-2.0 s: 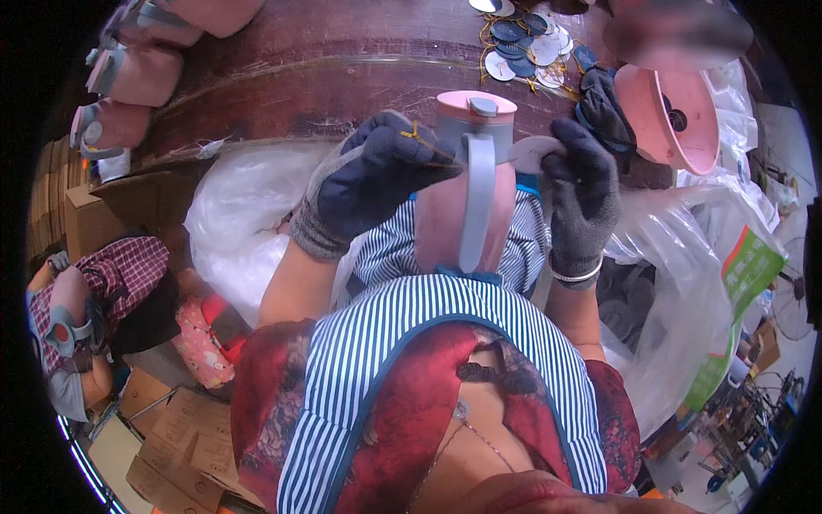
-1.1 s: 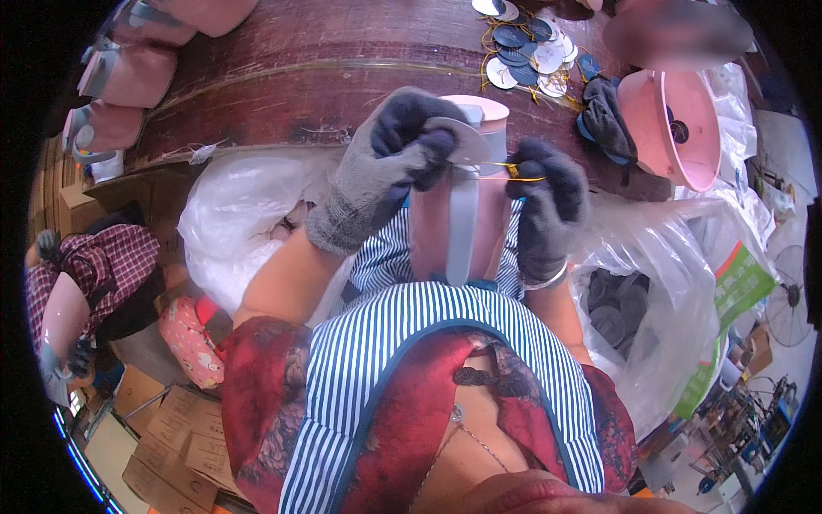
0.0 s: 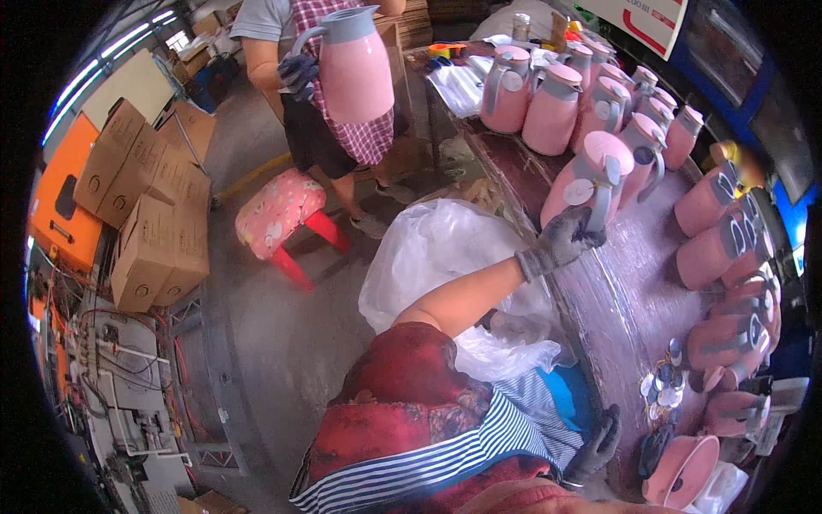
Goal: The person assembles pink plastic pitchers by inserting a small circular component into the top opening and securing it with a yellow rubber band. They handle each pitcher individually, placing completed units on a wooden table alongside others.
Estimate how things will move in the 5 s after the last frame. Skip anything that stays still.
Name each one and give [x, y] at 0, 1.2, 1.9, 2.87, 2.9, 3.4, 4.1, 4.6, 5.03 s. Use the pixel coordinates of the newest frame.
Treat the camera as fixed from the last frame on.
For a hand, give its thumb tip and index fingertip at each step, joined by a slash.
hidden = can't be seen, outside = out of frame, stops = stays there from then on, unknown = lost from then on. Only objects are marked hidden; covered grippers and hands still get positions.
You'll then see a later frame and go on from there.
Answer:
pink pitcher with gray handle: [587, 186] [572, 151] stops
pink pitcher with gray handle: [355, 69] [355, 69] [399, 89] [399, 93] [398, 92] [425, 21] [477, 80] [486, 165] [490, 178]
left hand: [600, 241]/[598, 227] [338, 113]/[293, 91] [348, 132]/[350, 108] [363, 117]/[372, 99] [363, 117]/[373, 98] [357, 14]/[354, 16] [382, 44]/[391, 61] [420, 95]/[427, 97] [435, 110]/[445, 106]
right hand: [608, 423]/[616, 410] [587, 325]/[600, 303] stops

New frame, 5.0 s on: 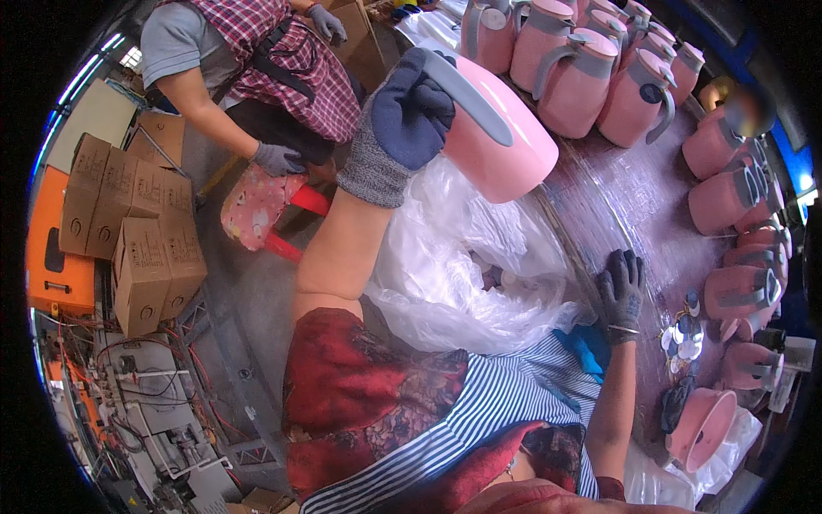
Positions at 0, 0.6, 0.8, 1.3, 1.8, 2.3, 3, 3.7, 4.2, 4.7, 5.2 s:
pink pitcher with gray handle: [488, 128] [502, 131] [535, 152] [526, 218] [534, 218] [531, 236] [447, 174] [487, 131] [576, 191] [592, 242] [600, 261]
left hand: [409, 58]/[421, 52] [397, 59]/[411, 54] [433, 70]/[454, 64] [478, 183]/[472, 117] [445, 202]/[435, 162] [444, 223]/[439, 183] [357, 165]/[349, 155] [385, 155]/[415, 135] [493, 159]/[507, 126] [519, 210]/[512, 184] [528, 225]/[524, 189]
right hand: [608, 276]/[620, 252] [596, 265]/[616, 239] [538, 220]/[555, 183] [564, 237]/[564, 219] [525, 244]/[592, 197] [588, 230]/[587, 211] [599, 247]/[615, 227] [575, 275]/[592, 249] [579, 278]/[609, 251] [642, 240]/[640, 230] [633, 230]/[621, 228]

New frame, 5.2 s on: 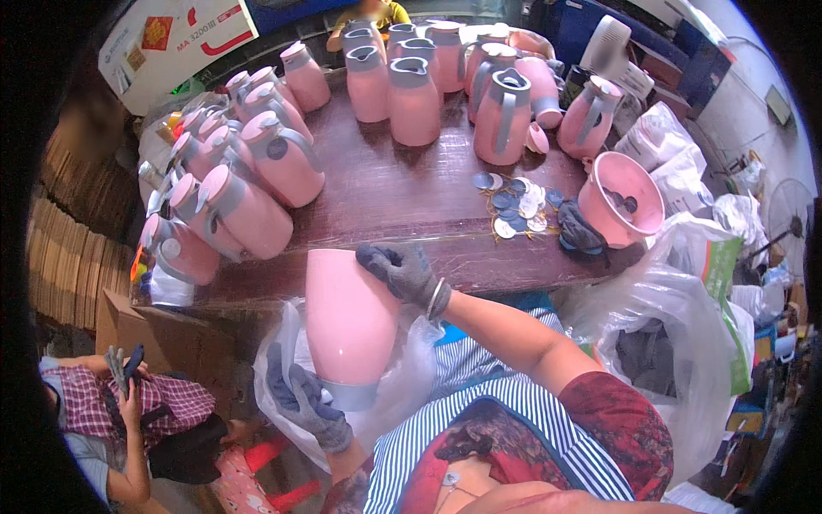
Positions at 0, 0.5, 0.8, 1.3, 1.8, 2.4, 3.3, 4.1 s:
pink pitcher with gray handle: [351, 324] [356, 300] [352, 286] [278, 295] [244, 282] [224, 263] [224, 263] hidden
pink pitcher with gray handle: [414, 103] [414, 103] [414, 103] [414, 103] [414, 103] [419, 103] [456, 238] [466, 241]
left hand: [298, 369]/[279, 347] [333, 348]/[295, 328] [375, 323]/[347, 296] [306, 287]/[304, 256] [247, 243]/[256, 231] [292, 260]/[305, 225] [173, 183]/[167, 172] [424, 243]/[411, 220]
right hand: [360, 254]/[363, 256] [356, 235]/[359, 230] [374, 219]/[387, 239] [400, 234]/[391, 234] [420, 258]/[412, 254] [421, 88]/[423, 66] [504, 208]/[493, 195] [508, 278]/[519, 239]

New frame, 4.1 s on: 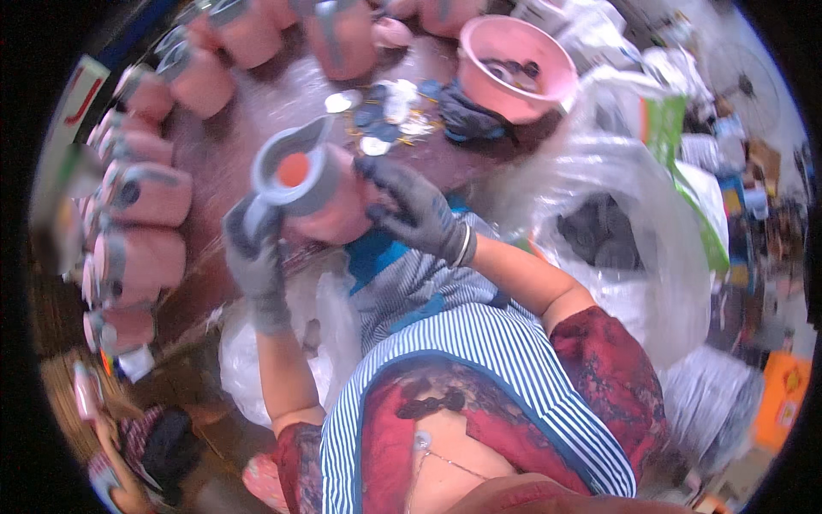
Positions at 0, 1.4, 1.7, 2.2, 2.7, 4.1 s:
pink pitcher with gray handle: [319, 188] [313, 183] [313, 183] [313, 183] [343, 245] [384, 253]
round pink lid: hidden hidden [288, 369] [299, 140] [333, 201] [438, 226]
left hand: [272, 215]/[252, 198] [316, 336]/[306, 336] [284, 378]/[266, 368] [275, 226]/[245, 220] [309, 242]/[285, 230] [384, 278]/[355, 249]
right hand: [374, 208]/[365, 162] [548, 199]/[560, 177] [422, 278]/[396, 259] [305, 170]/[263, 124] [362, 223]/[261, 197] [462, 278]/[405, 174]

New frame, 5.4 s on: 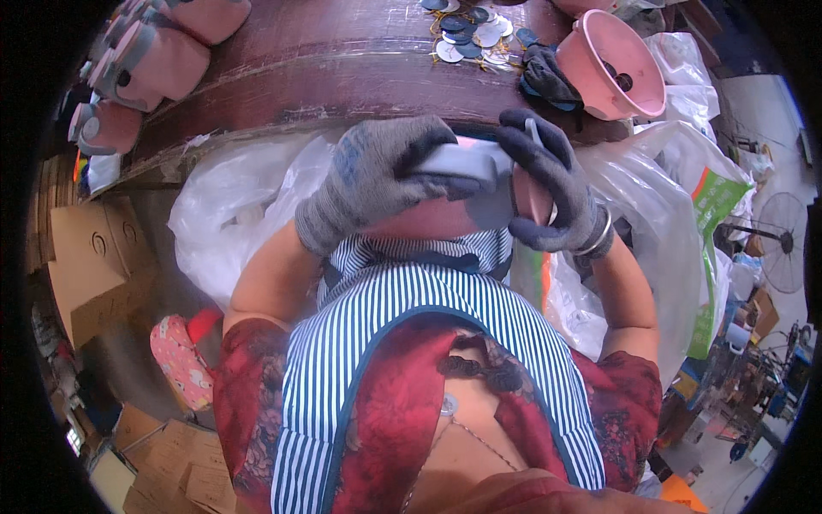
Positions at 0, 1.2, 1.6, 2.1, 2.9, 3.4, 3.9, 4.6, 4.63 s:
pink pitcher with gray handle: [443, 195] [433, 228] [441, 189] [420, 156] [419, 156] [426, 154] stops
round pink lid: [533, 190] [497, 241] [452, 151] [408, 77] [407, 74] [421, 72] [421, 72] hidden hidden
round tag with yellow band: hidden hidden hidden hidden [478, 92] [483, 124] [450, 84] [418, 73] [416, 75]
left hand: [447, 193]/[452, 145] [451, 221]/[465, 173] [491, 214]/[476, 163] [406, 129]/[412, 121] [407, 157]/[407, 123] [426, 159]/[427, 138] [369, 89]/[393, 78] [396, 76]/[422, 50] [396, 75]/[426, 53]
right hand: [516, 225]/[503, 131] [516, 336]/[462, 294] [476, 143]/[466, 106] [470, 38]/[470, 20] [499, 85]/[493, 78] [503, 130]/[493, 117] [467, 89]/[467, 62] [441, 93]/[436, 34] [441, 91]/[445, 31]

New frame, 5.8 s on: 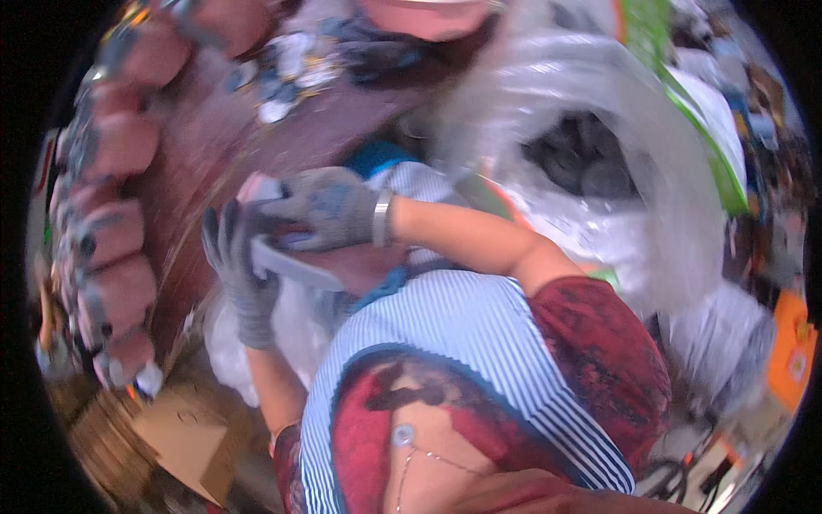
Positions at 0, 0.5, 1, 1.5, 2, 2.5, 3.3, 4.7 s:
pink pitcher with gray handle: [327, 247] [324, 241] [305, 257] [296, 267] [295, 251] [321, 239] [318, 248] [129, 259]
round pink lid: [254, 190] hidden hidden hidden hidden hidden [250, 310] [96, 264]
round tag with yellow band: hidden hidden hidden hidden [246, 305] [260, 292] hidden hidden
round gray base cap: hidden hidden [589, 134] [602, 173] [405, 182] [366, 194] hidden hidden
left hand: [261, 241]/[236, 211] [266, 234]/[250, 203] [239, 268]/[225, 250] [227, 294]/[217, 283] [216, 298]/[216, 295] [237, 283]/[236, 276] [309, 336]/[308, 327] [124, 131]/[106, 138]
right hand: [291, 244]/[273, 214] [579, 143]/[597, 128] [589, 132]/[597, 123] [606, 141]/[612, 135] [416, 189]/[397, 164] [382, 234]/[356, 162] [366, 204]/[338, 173] [309, 214]/[294, 210]

